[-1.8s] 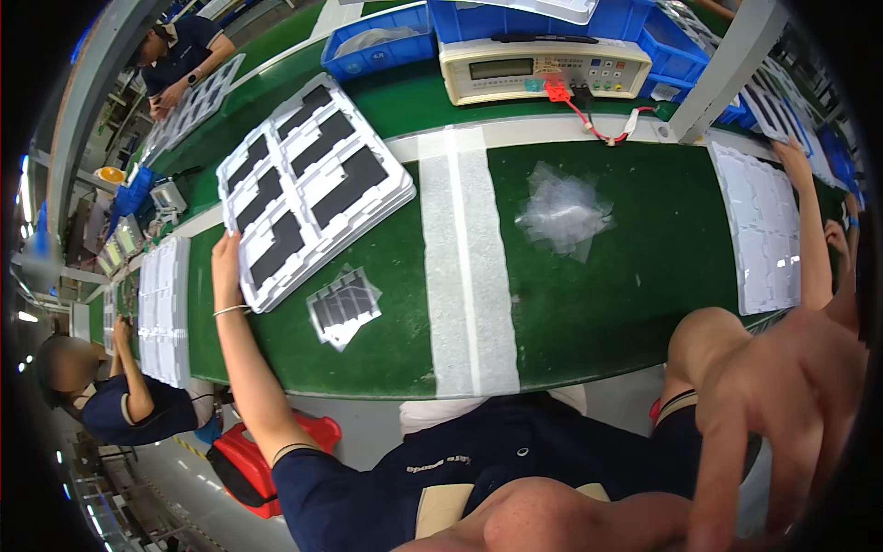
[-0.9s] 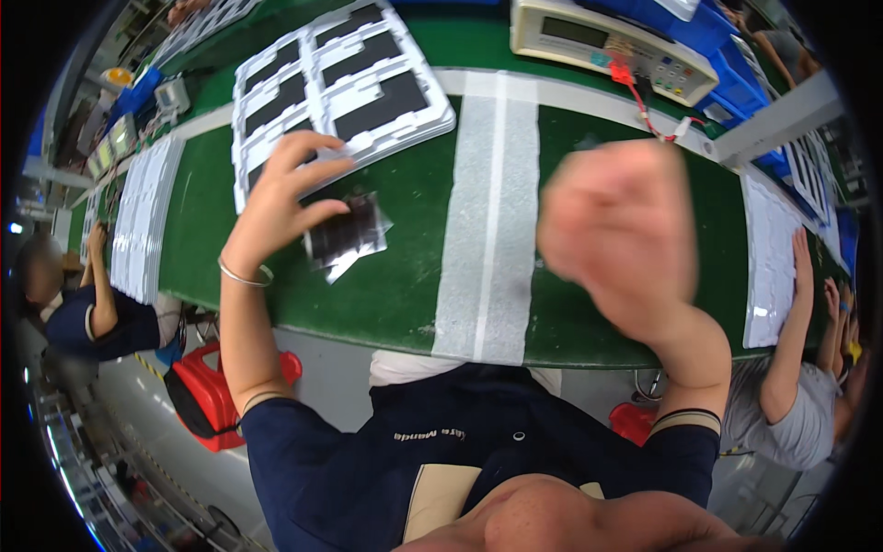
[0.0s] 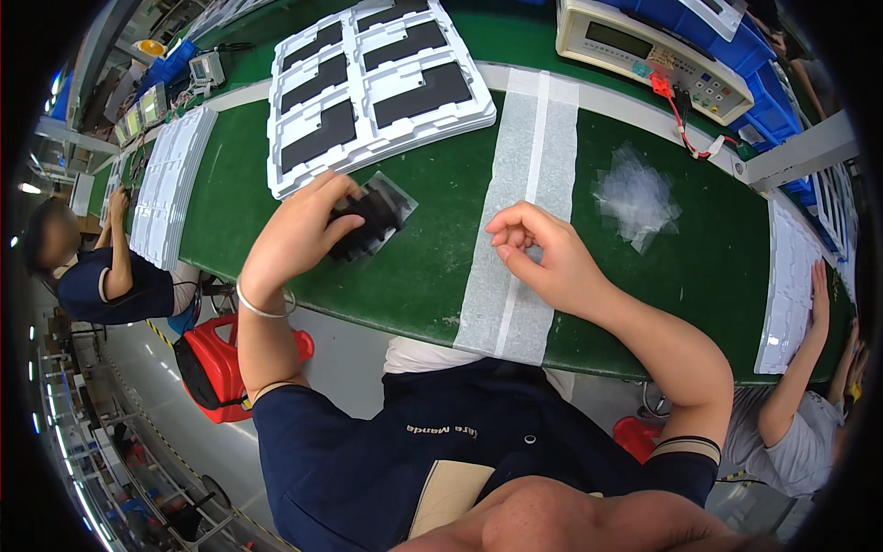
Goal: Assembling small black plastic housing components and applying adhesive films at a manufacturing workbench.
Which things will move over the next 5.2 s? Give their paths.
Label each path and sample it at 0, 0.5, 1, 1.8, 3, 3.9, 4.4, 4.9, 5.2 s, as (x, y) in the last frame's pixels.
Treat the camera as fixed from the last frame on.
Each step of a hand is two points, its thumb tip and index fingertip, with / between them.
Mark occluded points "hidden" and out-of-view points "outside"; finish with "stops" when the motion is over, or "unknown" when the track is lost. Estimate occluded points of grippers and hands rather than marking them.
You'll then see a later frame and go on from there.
clear sheet with black adhesive strips: (364, 225) (473, 268) (507, 190) (459, 215) (506, 227) (510, 197) (569, 128) (578, 127) (571, 140)
stack of black adhesive film sheets: (381, 211) (372, 214) (371, 247) (420, 188) (443, 199) (426, 197) (418, 181) (431, 191) (443, 191)
left hand: (359, 229)/(352, 197) (465, 277)/(468, 250) (381, 333)/(376, 253) (423, 233)/(439, 210) (450, 204)/(453, 182) (444, 158)/(438, 153) (376, 144)/(375, 130) (409, 211)/(405, 175) (429, 224)/(435, 178)
right hand: (505, 252)/(495, 234) (491, 272)/(498, 236) (537, 199)/(547, 186) (480, 210)/(480, 185) (532, 211)/(541, 199) (553, 178)/(555, 172) (596, 163)/(613, 125) (609, 161)/(615, 130) (605, 165)/(608, 135)

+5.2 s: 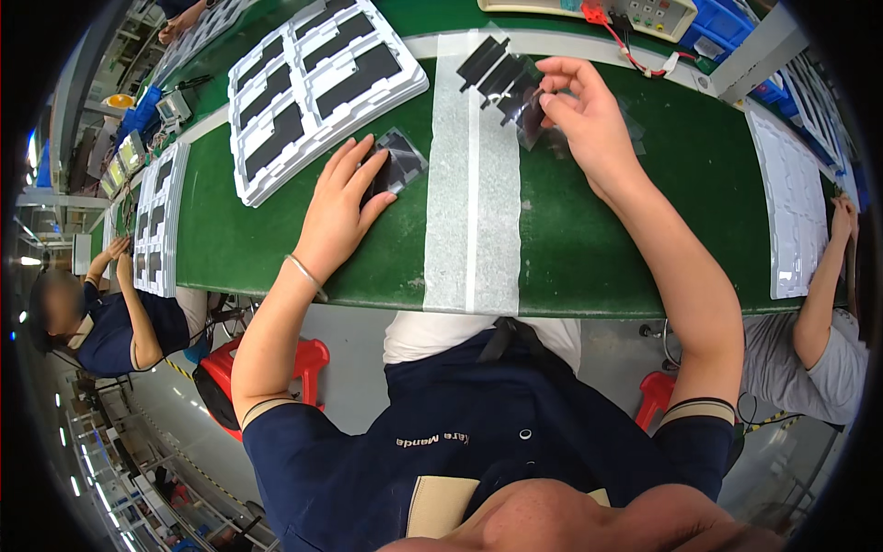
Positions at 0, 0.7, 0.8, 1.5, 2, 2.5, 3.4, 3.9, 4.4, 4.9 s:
black L-shaped battery component: (359, 79) (359, 79) (359, 79) (359, 79) (359, 79) (359, 79) (373, 75) (452, 139) (479, 166) (471, 150)
clear sheet with black adhesive strips: (505, 84) (462, 172) (458, 185) (437, 224) (449, 202) (466, 193) stops
stack of black adhesive film sheets: (393, 164) (385, 156) (383, 155) (374, 146) stops
clear release liner strip: hidden hidden hidden (436, 196) (477, 181) (578, 120) (574, 119) hidden hidden hidden
left hand: (388, 199)/(383, 154) (425, 138)/(438, 103) (438, 156)/(447, 139) (422, 186)/(425, 170) (423, 172)/(423, 161) (434, 177)/(443, 151) (362, 97)/(341, 77) (411, 146)/(421, 137) (434, 173)/(451, 159) (427, 162)/(445, 144)
right hand: (543, 99)/(539, 69) (502, 146)/(489, 120) (502, 172)/(486, 152) (485, 220)/(478, 221) (515, 199)/(514, 197) (589, 104)/(599, 106) (585, 107)/(586, 102) (512, 134)/(504, 116) (503, 145)/(504, 113) (498, 160)/(501, 130)

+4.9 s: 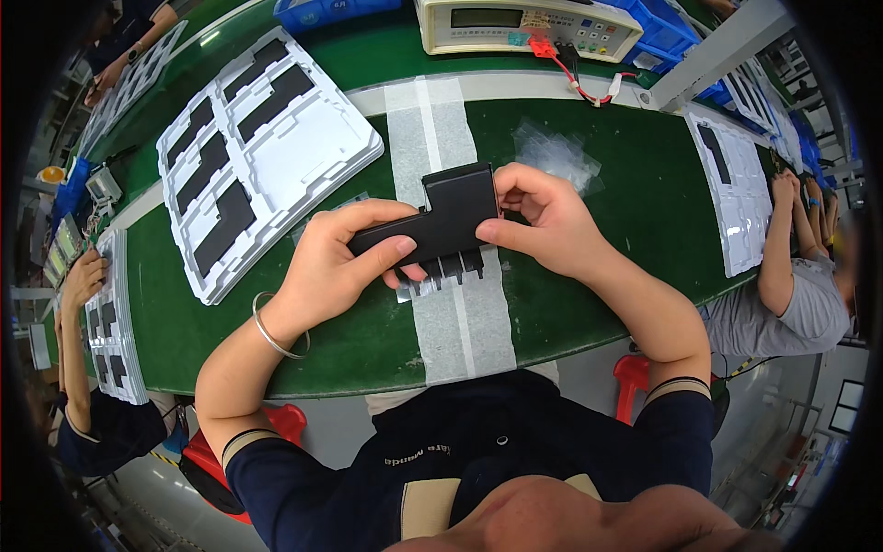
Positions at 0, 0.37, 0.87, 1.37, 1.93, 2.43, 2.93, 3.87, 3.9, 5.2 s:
black L-shaped battery component: (446, 221) (516, 185) (512, 221) (515, 223) (518, 227) (504, 220) (506, 222) (510, 225) (510, 225) (514, 232)
clear sheet with black adhesive strips: (444, 269) (447, 247) (438, 279) (436, 290) (440, 286) (438, 287) (439, 286) (439, 284) (438, 284) (436, 272)
left hand: (405, 243)/(418, 218) (432, 330)/(452, 264) (422, 363)/(442, 302) (419, 348)/(441, 309) (432, 353)/(439, 311) (427, 359)/(440, 312) (428, 357)/(439, 313) (429, 354)/(440, 312) (429, 355)/(440, 313) (432, 341)/(447, 308)
right hand: (480, 231)/(478, 198) (557, 203)/(545, 191) (559, 288)/(538, 254) (538, 278)/(512, 241) (535, 291)/(505, 274) (519, 290)/(494, 270) unknown

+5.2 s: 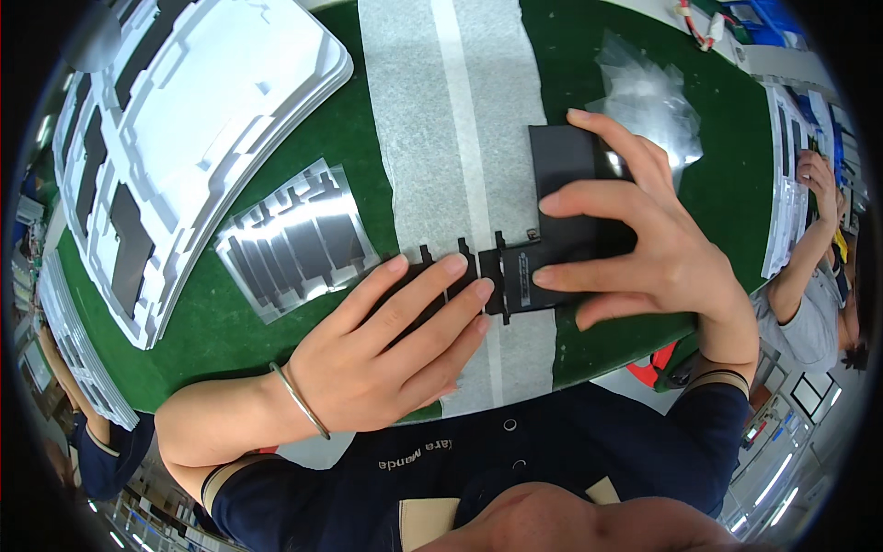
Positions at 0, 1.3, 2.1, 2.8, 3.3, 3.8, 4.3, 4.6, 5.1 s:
black L-shaped battery component: (574, 221) (512, 280) (511, 274) (502, 261) (531, 230) (501, 260) (496, 278) (501, 281) (498, 246)
clear sheet with black adhesive strips: (453, 283) (569, 140) (519, 114) stops
left hand: (448, 376)/(467, 331) (473, 272)/(480, 246) (466, 277)/(471, 259) (444, 235)/(435, 244) (465, 254)/(518, 179) (452, 257)/(458, 242) (460, 301)/(481, 254) (479, 302)/(526, 253) (473, 270)/(512, 206)
right hand: (588, 309)/(560, 275) (598, 193)/(602, 210) (521, 293)/(548, 264) (503, 275)/(554, 270) (531, 254)/(580, 248) (524, 285)/(555, 255) (545, 260)/(560, 250) (555, 262)/(582, 263) (532, 272)/(567, 250)

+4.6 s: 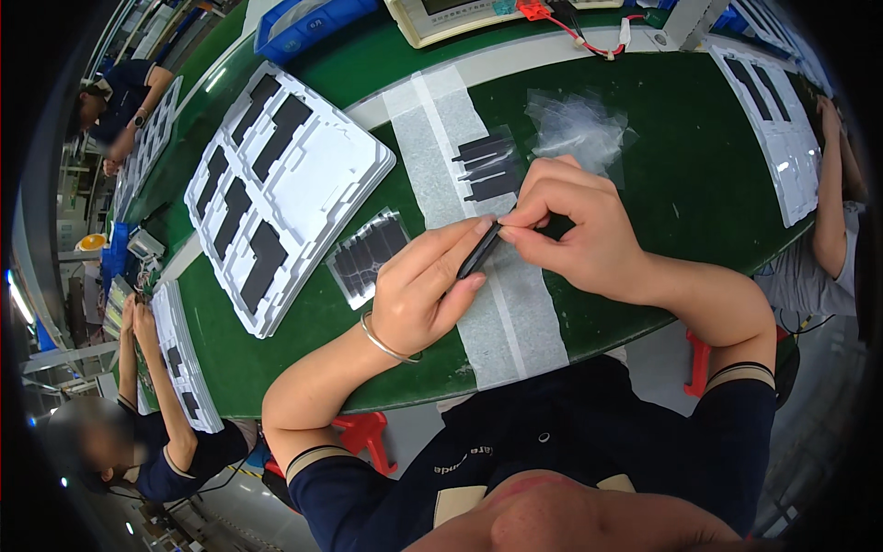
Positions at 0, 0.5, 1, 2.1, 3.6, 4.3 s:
black L-shaped battery component: (480, 250) (463, 229) (470, 221) (495, 263) (500, 274) (499, 238)
left hand: (479, 274)/(487, 228) (470, 253)/(463, 199) (453, 235)/(448, 223) (488, 261)/(490, 263) (485, 264)/(489, 275) (473, 249)/(489, 244)
right hand: (511, 233)/(529, 229) (498, 241)/(499, 214) (511, 218)/(500, 177) (501, 234)/(490, 210) (487, 214)/(499, 220) (484, 198)/(493, 199)

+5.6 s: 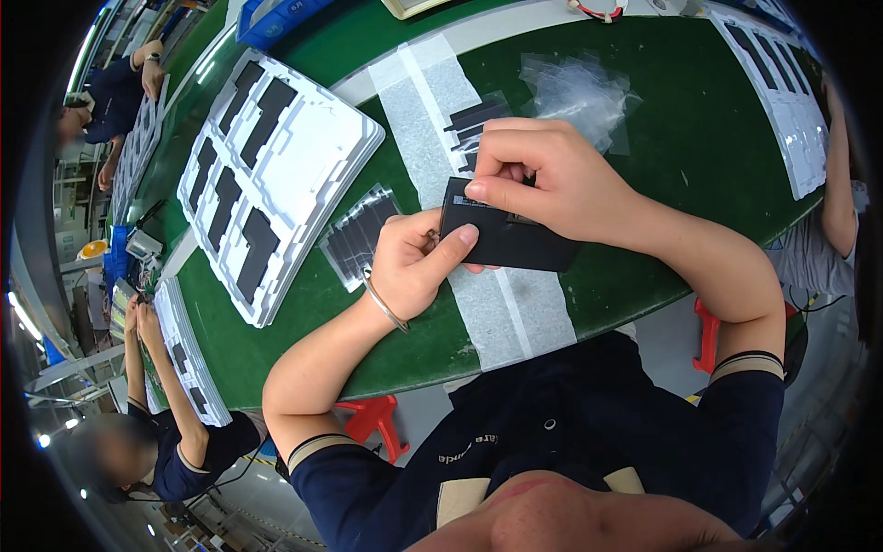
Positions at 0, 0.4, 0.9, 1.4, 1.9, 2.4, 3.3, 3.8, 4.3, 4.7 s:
black L-shaped battery component: (504, 239) (512, 255) (472, 224) (316, 130) (312, 144) (306, 161) stops
clear sheet with black adhesive strips: (476, 130) (476, 130) (476, 130) (476, 130) (482, 138) (477, 313) (459, 271) (472, 253) stops
clear release liner strip: hidden hidden hidden hidden hidden hidden (474, 250) (565, 103) (558, 100) hidden
left hand: (473, 229)/(486, 238) (482, 239)/(482, 253) (497, 257)/(510, 209) (303, 162)/(304, 141) (335, 182)/(316, 149) (441, 239)/(456, 217) (474, 256)/(459, 192) (479, 257)/(466, 167) (246, 258)/(227, 236) (263, 272)/(243, 261)
right hand: (475, 191)/(496, 185) (470, 206)/(492, 207) (507, 161)/(508, 180) (523, 128)/(516, 149) (506, 186)/(484, 131) (532, 378)/(493, 377) (478, 258)/(482, 214) (563, 94)/(550, 53) (558, 83)/(540, 41) (536, 103)/(523, 77)

